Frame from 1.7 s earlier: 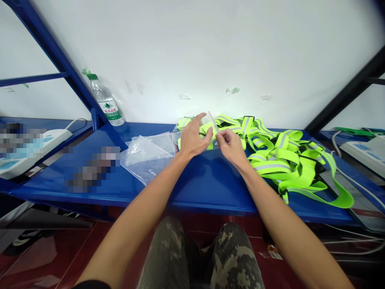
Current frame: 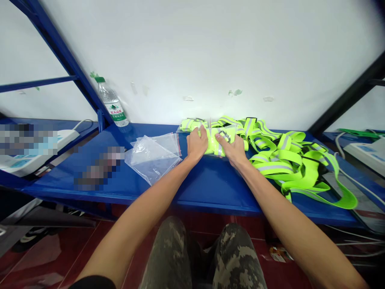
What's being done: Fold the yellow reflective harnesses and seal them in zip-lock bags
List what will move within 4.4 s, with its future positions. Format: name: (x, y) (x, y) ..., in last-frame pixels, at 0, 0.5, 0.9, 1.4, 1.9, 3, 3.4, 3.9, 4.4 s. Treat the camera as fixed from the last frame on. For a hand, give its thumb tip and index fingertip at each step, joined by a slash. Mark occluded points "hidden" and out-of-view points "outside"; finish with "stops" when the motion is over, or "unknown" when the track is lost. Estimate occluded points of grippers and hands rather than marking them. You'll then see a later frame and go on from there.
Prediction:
zip-lock bag with folded yellow harness: (213, 140) (206, 133) (198, 123) (191, 121) (196, 121) stops
yellow reflective harness with black buckle: (248, 129) (248, 129) (248, 129) (248, 129) (248, 129) (237, 131) (233, 133) (213, 126) (214, 130)
left hand: (205, 124)/(205, 134) (196, 117)/(183, 116) (202, 127)/(195, 115) (198, 127)/(198, 117) (204, 131)/(207, 128) (211, 146)/(216, 140) (219, 148)/(220, 138) (191, 115)/(196, 126) unknown
right hand: (214, 134)/(218, 137) (209, 136)/(217, 136) (204, 119)/(211, 109) (199, 122)/(198, 118) (207, 131)/(211, 117) (225, 143)/(221, 140) (220, 137)/(216, 136) (230, 136)/(232, 126) (232, 140)/(240, 124)

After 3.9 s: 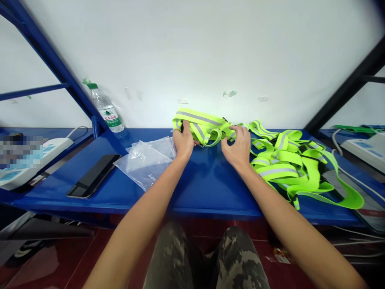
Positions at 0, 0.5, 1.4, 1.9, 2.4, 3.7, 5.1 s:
yellow reflective harness with black buckle: (209, 128) (210, 132) (219, 138) (214, 140) (206, 131) (213, 140) (220, 134)
right hand: (227, 138)/(228, 128) (229, 142)/(236, 126) (226, 142)/(227, 128) (221, 142)/(210, 136) (224, 145)/(224, 141) (224, 129)/(226, 130) (267, 99)/(269, 93)

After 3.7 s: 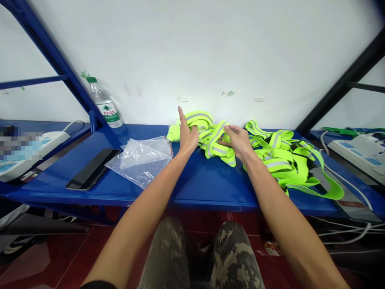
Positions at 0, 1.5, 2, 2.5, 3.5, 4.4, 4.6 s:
yellow reflective harness with black buckle: (211, 136) (217, 131) (216, 132) (217, 128) (213, 140) (224, 142) (222, 143)
left hand: (195, 127)/(180, 105) (177, 118)/(160, 120) (200, 134)/(193, 117) (192, 121)/(190, 119) (198, 133)/(205, 124) (208, 140)/(196, 114) (198, 128)/(184, 111)
right hand: (222, 127)/(224, 128) (262, 99)/(264, 93) (232, 123)/(232, 113) (234, 112)/(230, 113) (224, 141)/(218, 137) unknown

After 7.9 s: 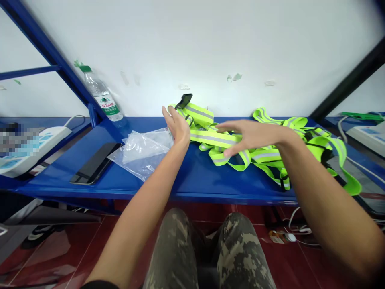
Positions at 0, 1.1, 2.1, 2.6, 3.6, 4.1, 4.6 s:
yellow reflective harness with black buckle: (213, 138) (220, 133) (221, 138) (229, 101) (218, 132) (219, 120) (223, 140)
left hand: (170, 106)/(163, 101) (200, 101)/(197, 98) (210, 134)/(199, 117) (186, 79)/(172, 71) (194, 150)/(205, 134) (189, 65)/(181, 72) unknown
right hand: (221, 148)/(214, 131) (226, 146)/(224, 133) (225, 137)/(217, 126) (255, 76)/(251, 77) (234, 138)/(225, 130) (243, 72)/(246, 72) (242, 123)/(234, 123)

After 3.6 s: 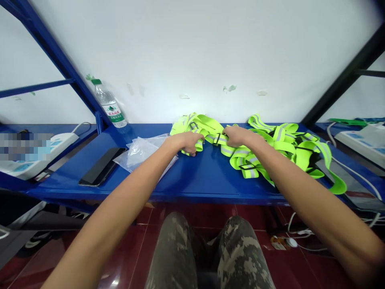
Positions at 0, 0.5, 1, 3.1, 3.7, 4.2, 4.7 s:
yellow reflective harness with black buckle: (215, 137) (216, 126) (220, 144) (215, 130) (219, 138) (218, 136) (216, 134)
left hand: (194, 154)/(204, 139) (189, 80)/(182, 85) unknown
right hand: (230, 143)/(222, 136) (236, 86)/(238, 85) (237, 129)/(230, 129) (253, 106)/(257, 106) (233, 115)/(236, 112) (235, 107)/(235, 104) (213, 115)/(214, 113)

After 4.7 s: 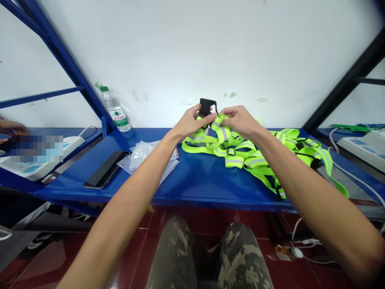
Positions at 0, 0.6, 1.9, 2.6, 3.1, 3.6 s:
yellow reflective harness with black buckle: (217, 139) (219, 141) (219, 143) (209, 146) (214, 131) (236, 122)
left hand: (217, 114)/(214, 111) (211, 131)/(212, 124) (218, 130)/(217, 114) (208, 93)/(205, 108) (209, 117)/(209, 111) (203, 136)/(201, 129)
right hand: (214, 121)/(214, 119) (217, 125)/(214, 123) (223, 120)/(225, 115) (203, 142)/(204, 137) (234, 112)/(238, 107) (276, 75)/(284, 68)

